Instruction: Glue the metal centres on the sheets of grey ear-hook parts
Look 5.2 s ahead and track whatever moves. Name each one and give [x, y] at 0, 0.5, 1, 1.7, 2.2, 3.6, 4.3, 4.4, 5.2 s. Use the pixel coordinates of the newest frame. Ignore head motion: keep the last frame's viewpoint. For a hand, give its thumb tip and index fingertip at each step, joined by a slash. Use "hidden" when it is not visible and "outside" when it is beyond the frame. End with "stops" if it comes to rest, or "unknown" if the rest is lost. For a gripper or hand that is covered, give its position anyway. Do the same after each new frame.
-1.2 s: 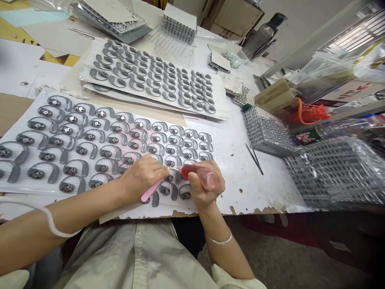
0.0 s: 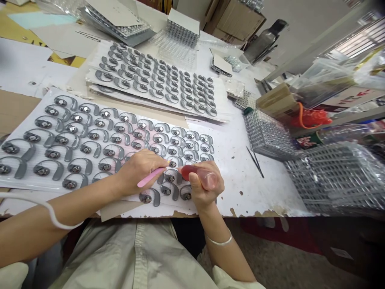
red glue squeeze bottle: [199, 176] [197, 175] [197, 174] [219, 186] [228, 163] [204, 181] [198, 178] stops
pink pointed stick tool: [152, 176] [152, 174] [152, 177] [151, 210] [152, 193] [156, 205] stops
sheet of grey ear-hook parts: [114, 148] [114, 148] [114, 148] [114, 148] [122, 153] [120, 149] stops
left hand: [164, 168]/[169, 168] [161, 164]/[168, 165] [160, 164]/[167, 167] [168, 193]/[170, 196] [169, 187]/[176, 187] [170, 187]/[170, 187] [170, 186]/[168, 188] stops
right hand: [190, 172]/[195, 167] [188, 171]/[194, 166] [188, 171]/[193, 166] [223, 184]/[216, 176] [248, 158]/[232, 158] [199, 177]/[201, 171] [188, 174]/[195, 169] stops

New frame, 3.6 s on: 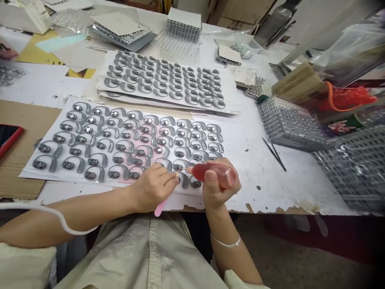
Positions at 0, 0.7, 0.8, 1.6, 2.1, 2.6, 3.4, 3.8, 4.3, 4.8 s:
pink pointed stick tool: [165, 198] [165, 200] [165, 200] [164, 200] [164, 200] [164, 200] [163, 198] [163, 197] [163, 194] [161, 188]
left hand: [177, 181]/[178, 182] [177, 180]/[176, 182] [177, 181]/[176, 183] [177, 181]/[175, 184] [175, 180]/[175, 183] [176, 179]/[175, 183] [175, 181]/[175, 183] [174, 180]/[176, 184] [173, 179]/[176, 183] [169, 178]/[175, 180]
right hand: [205, 170]/[208, 164] [195, 167]/[201, 162] [195, 167]/[201, 163] [197, 166]/[201, 165] [197, 167]/[202, 166] [203, 168]/[206, 166] [198, 170]/[205, 167] [198, 172]/[205, 169] stops

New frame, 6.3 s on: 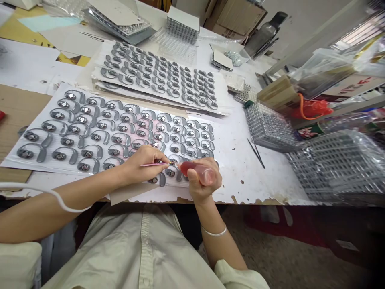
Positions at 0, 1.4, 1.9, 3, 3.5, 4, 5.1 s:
red glue squeeze bottle: [197, 172] [224, 187] [221, 166] [199, 168] [200, 168] [201, 169] [203, 172]
pink pointed stick tool: [155, 165] [150, 149] [153, 193] stops
left hand: [168, 165]/[170, 168] [165, 148]/[166, 145] [164, 181]/[172, 181] [169, 181]/[171, 179] [168, 180]/[168, 181] [169, 179]/[169, 180] [168, 179]/[171, 180]
right hand: [188, 169]/[195, 164] [238, 178]/[222, 179] [230, 162]/[218, 157] [191, 164]/[196, 160] [192, 165]/[198, 161] [192, 165]/[198, 162] [193, 167]/[200, 164]

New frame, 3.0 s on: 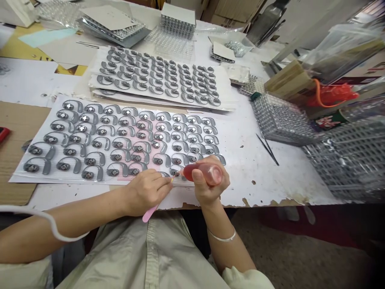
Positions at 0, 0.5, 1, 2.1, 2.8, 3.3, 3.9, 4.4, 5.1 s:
red glue squeeze bottle: [202, 173] [203, 173] [205, 174] [207, 178] [211, 184] [208, 183] [208, 184] stops
pink pointed stick tool: [155, 205] [155, 205] [155, 204] [155, 203] [155, 201] [154, 200] [154, 201] [154, 199] [153, 195]
right hand: [193, 169]/[198, 164] [194, 170]/[200, 165] [195, 170]/[201, 166] [196, 172]/[203, 169] [202, 179]/[207, 174] [200, 178]/[205, 173] [197, 180]/[205, 175] stops

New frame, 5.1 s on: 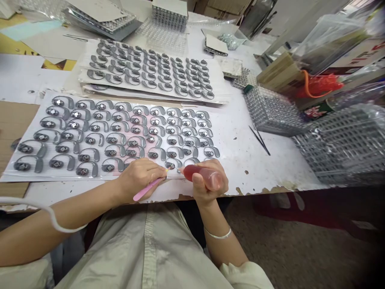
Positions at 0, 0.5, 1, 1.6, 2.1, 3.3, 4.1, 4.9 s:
red glue squeeze bottle: [203, 176] [200, 177] [198, 177] [199, 178] [196, 177] [266, 165] [264, 153] [232, 168]
pink pointed stick tool: [149, 187] [148, 183] [148, 182] [147, 178] [148, 173] [95, 131] [185, 203] [183, 204]
left hand: [166, 178]/[168, 178] [163, 176]/[168, 175] [163, 176]/[168, 175] [162, 173]/[167, 174] [159, 172]/[166, 173] [143, 124]/[149, 112] [193, 188]/[202, 186] [194, 183]/[193, 183]
right hand: [192, 173]/[199, 167] [189, 175]/[196, 169] [186, 175]/[194, 170] [189, 176]/[195, 169] [185, 175]/[192, 168] [281, 160]/[266, 152] [286, 143]/[267, 147] [232, 166]/[227, 159]

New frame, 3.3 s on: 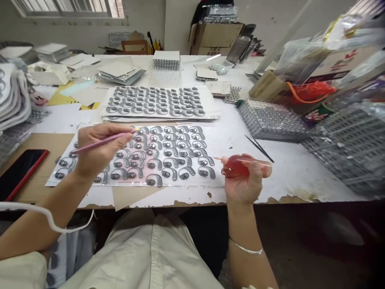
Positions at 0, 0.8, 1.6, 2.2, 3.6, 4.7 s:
red glue squeeze bottle: [245, 167] [247, 157] [212, 170] [205, 171] [205, 171] [208, 171]
pink pointed stick tool: [103, 141] [175, 204] stops
left hand: [132, 137]/[134, 129] [184, 192]/[191, 189] [184, 187]/[184, 187] stops
right hand: [254, 160]/[245, 156] [260, 147]/[250, 152] [209, 167]/[209, 163] [199, 169]/[202, 165] [199, 170]/[203, 164] [203, 169]/[206, 164]

